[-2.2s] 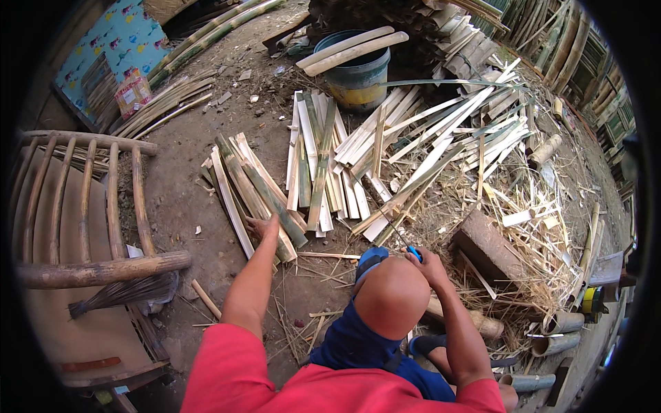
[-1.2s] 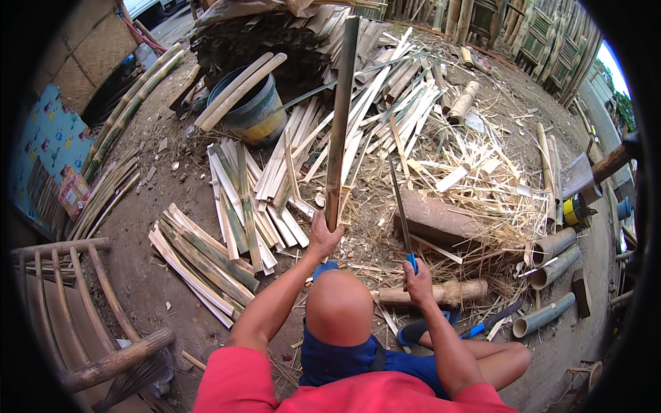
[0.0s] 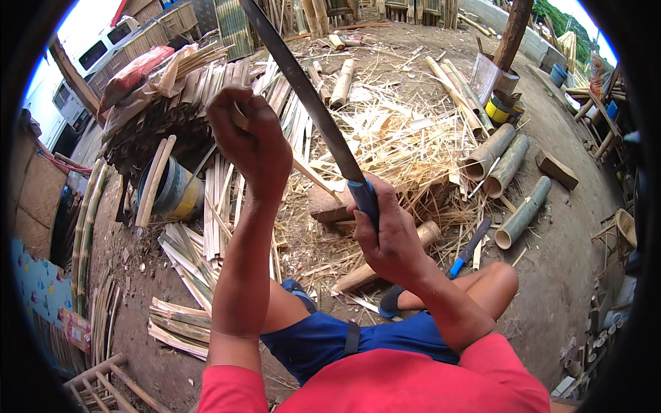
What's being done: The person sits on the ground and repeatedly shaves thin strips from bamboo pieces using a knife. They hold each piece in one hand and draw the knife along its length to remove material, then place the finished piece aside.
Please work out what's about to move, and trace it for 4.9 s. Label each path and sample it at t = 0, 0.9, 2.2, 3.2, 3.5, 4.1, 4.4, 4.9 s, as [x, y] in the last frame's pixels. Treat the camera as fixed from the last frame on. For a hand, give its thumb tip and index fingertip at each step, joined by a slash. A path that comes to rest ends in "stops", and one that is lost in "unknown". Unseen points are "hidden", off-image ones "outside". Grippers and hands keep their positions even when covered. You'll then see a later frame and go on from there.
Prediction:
long knife with blue handle: [315, 108] [325, 178] [324, 183] [336, 193] [350, 210] [309, 181] [318, 176] [298, 177]
split bamboo slat: [294, 159] [264, 123] [276, 138] [262, 161] [252, 157] [274, 165] [267, 163] [261, 163]
left hand: [254, 100]/[244, 87] [272, 101]/[260, 98] [248, 91]/[241, 87] [226, 118]/[215, 111] [195, 126]/[197, 114] [225, 139]/[251, 133] [216, 139]/[242, 132] [210, 128]/[233, 129]
right hand: [357, 214]/[363, 190] [340, 208]/[348, 199] [341, 202]/[348, 193] [351, 220]/[357, 218] [358, 236]/[363, 231] [351, 240]/[356, 249] [353, 228]/[356, 239] [334, 226]/[340, 234]

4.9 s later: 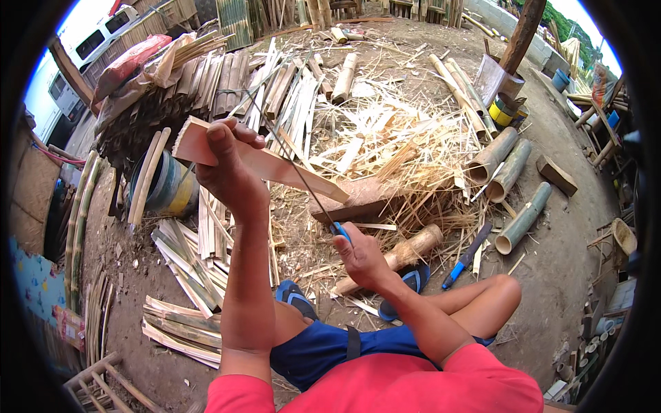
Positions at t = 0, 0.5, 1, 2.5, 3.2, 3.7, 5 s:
long knife with blue handle: [303, 180] [325, 187] [330, 192] [324, 195] [311, 198] [349, 203] [397, 193]
split bamboo slat: [264, 164] [254, 167] [255, 164] [265, 156] [263, 155] [264, 149] [281, 120]
left hand: [209, 129]/[235, 129] [186, 133]/[210, 133] [183, 136]/[213, 133] [242, 135]/[238, 127] [238, 121]/[224, 124] [255, 126]/[242, 125] [310, 145]/[300, 141]
right hand: [341, 234]/[346, 241] [336, 227]/[342, 236] [353, 233]/[355, 242] [354, 242]/[358, 248] [327, 229]/[334, 233] [353, 225]/[357, 237] [401, 237]/[408, 230]

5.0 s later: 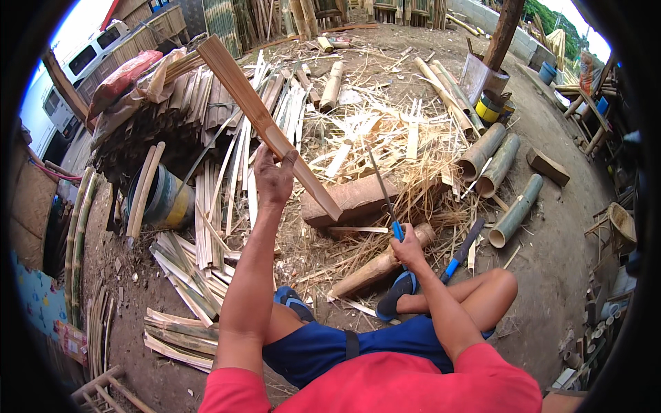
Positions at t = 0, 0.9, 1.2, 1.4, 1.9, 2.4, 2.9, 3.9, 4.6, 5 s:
long knife with blue handle: [385, 194] [295, 182] [307, 187] [315, 192] [333, 205] [338, 213] [330, 207] [312, 193] [330, 210] [298, 179]
split bamboo slat: [268, 129] [257, 169] [258, 165] [268, 154] [256, 155] [254, 158] [244, 172] [237, 166] [252, 156] [252, 146]
left hand: [297, 152]/[287, 148] [240, 156]/[235, 152] [234, 155]/[230, 153] [250, 152]/[246, 149] [235, 153]/[232, 148] [215, 142]/[230, 125] [199, 149]/[218, 147] [211, 152]/[243, 156] [244, 145]/[244, 145] [243, 130]/[239, 134]
right hand: [392, 236]/[399, 229] [317, 230]/[323, 220] [324, 226]/[330, 216] [324, 226]/[330, 215] [342, 232]/[348, 227] [347, 244]/[356, 244] [340, 235]/[347, 239] [344, 241]/[348, 245] [344, 239]/[349, 248] [331, 232]/[334, 242]

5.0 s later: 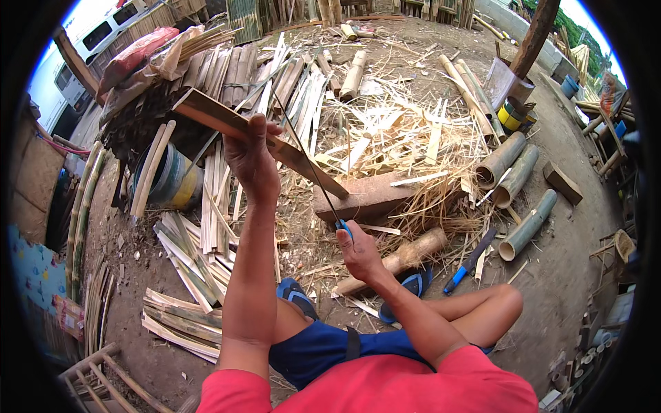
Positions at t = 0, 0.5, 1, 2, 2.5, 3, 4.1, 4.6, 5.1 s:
long knife with blue handle: [314, 172] [359, 214] [293, 256] [310, 243] [325, 221] [371, 216] [311, 128] [340, 197] [334, 157]
split bamboo slat: [271, 145] [229, 144] [181, 268] [180, 310] [180, 310] [180, 310] hidden hidden hidden
split bamboo slat: [264, 235] [264, 235] [264, 235] [248, 216] [219, 171] [245, 118] [297, 176] [287, 136] [304, 126]
left hand: [260, 119]/[255, 122] [273, 154]/[268, 155] [226, 281]/[218, 287] [281, 262]/[274, 258] [257, 239]/[251, 228] [262, 119]/[246, 98] [282, 130]/[258, 91] [300, 118]/[278, 83] [312, 90]/[293, 55]
right hand: [345, 232]/[345, 241] [369, 245]/[370, 260] [307, 265]/[321, 266] [328, 264]/[340, 268] [340, 258]/[349, 265] [377, 264]/[382, 255] [353, 231]/[364, 216] [354, 224]/[364, 213] [357, 209]/[365, 201]

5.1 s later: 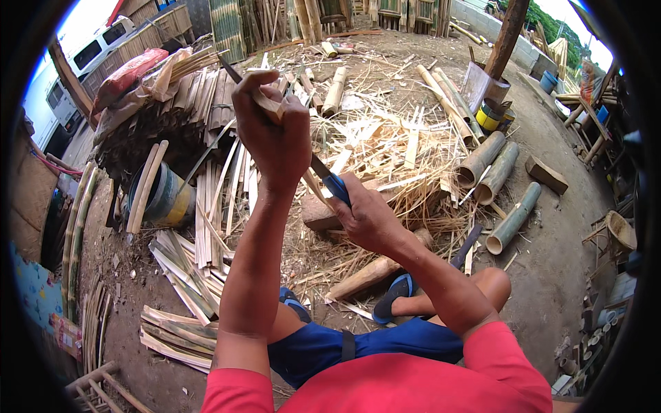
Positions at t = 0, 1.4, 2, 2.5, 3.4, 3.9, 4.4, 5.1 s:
long knife with blue handle: [315, 163] [315, 191] [293, 179] [297, 192] [290, 191] [346, 209] [335, 202] [313, 186]
split bamboo slat: [287, 134] [277, 150] [255, 160] [250, 169] [267, 177] [260, 174] [256, 170] [259, 159]
left hand: [291, 103]/[275, 76] [252, 99]/[246, 89] [225, 128]/[218, 117] [213, 137]/[196, 117] [201, 169]/[232, 151] [203, 162]/[229, 149] [193, 145]/[220, 138] [231, 132]/[222, 122]
right hand: [339, 207]/[345, 200] [334, 218]/[342, 213] [321, 222]/[327, 217] [321, 227]/[326, 221] [335, 250]/[341, 249] [355, 233]/[361, 249] [349, 233]/[353, 245] [337, 233]/[340, 243]

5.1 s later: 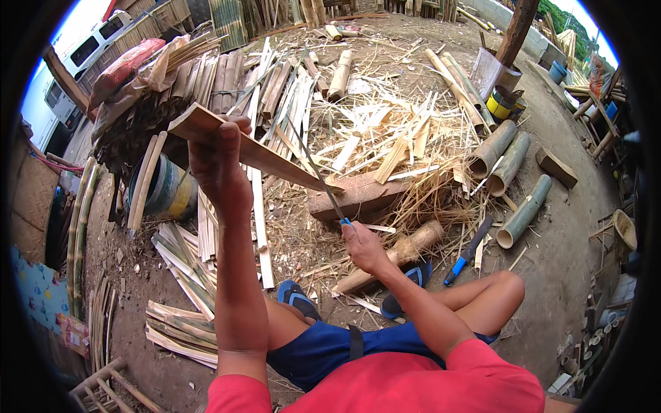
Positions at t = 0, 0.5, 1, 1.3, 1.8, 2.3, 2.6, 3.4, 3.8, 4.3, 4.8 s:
long knife with blue handle: [320, 178] [342, 204] [330, 193] [355, 205] [361, 220] [363, 218] [319, 182] [335, 183] [355, 206] [353, 199] [315, 178]
split bamboo slat: [258, 156] [252, 159] [259, 152] [260, 131] [305, 98] [261, 148] [255, 157] [250, 174] [259, 169] [264, 167] [266, 170]
left hand: [223, 126]/[214, 114] [216, 128]/[215, 129] [233, 135]/[246, 135] [292, 158]/[291, 153] [268, 142]/[258, 131] [263, 138]/[250, 124] [239, 129]/[219, 110] [210, 141]/[217, 131] [222, 140]/[245, 137] [225, 149]/[260, 152] [242, 138]/[240, 136]
right hand: [346, 229]/[349, 238] [351, 229]/[356, 240] [352, 230]/[357, 240] [372, 234]/[374, 249] [371, 250]/[373, 258] [371, 258]/[374, 251] [340, 237]/[344, 220] [345, 213]/[351, 209] [358, 230]/[365, 225] [365, 235]/[372, 231] [334, 232]/[340, 219]

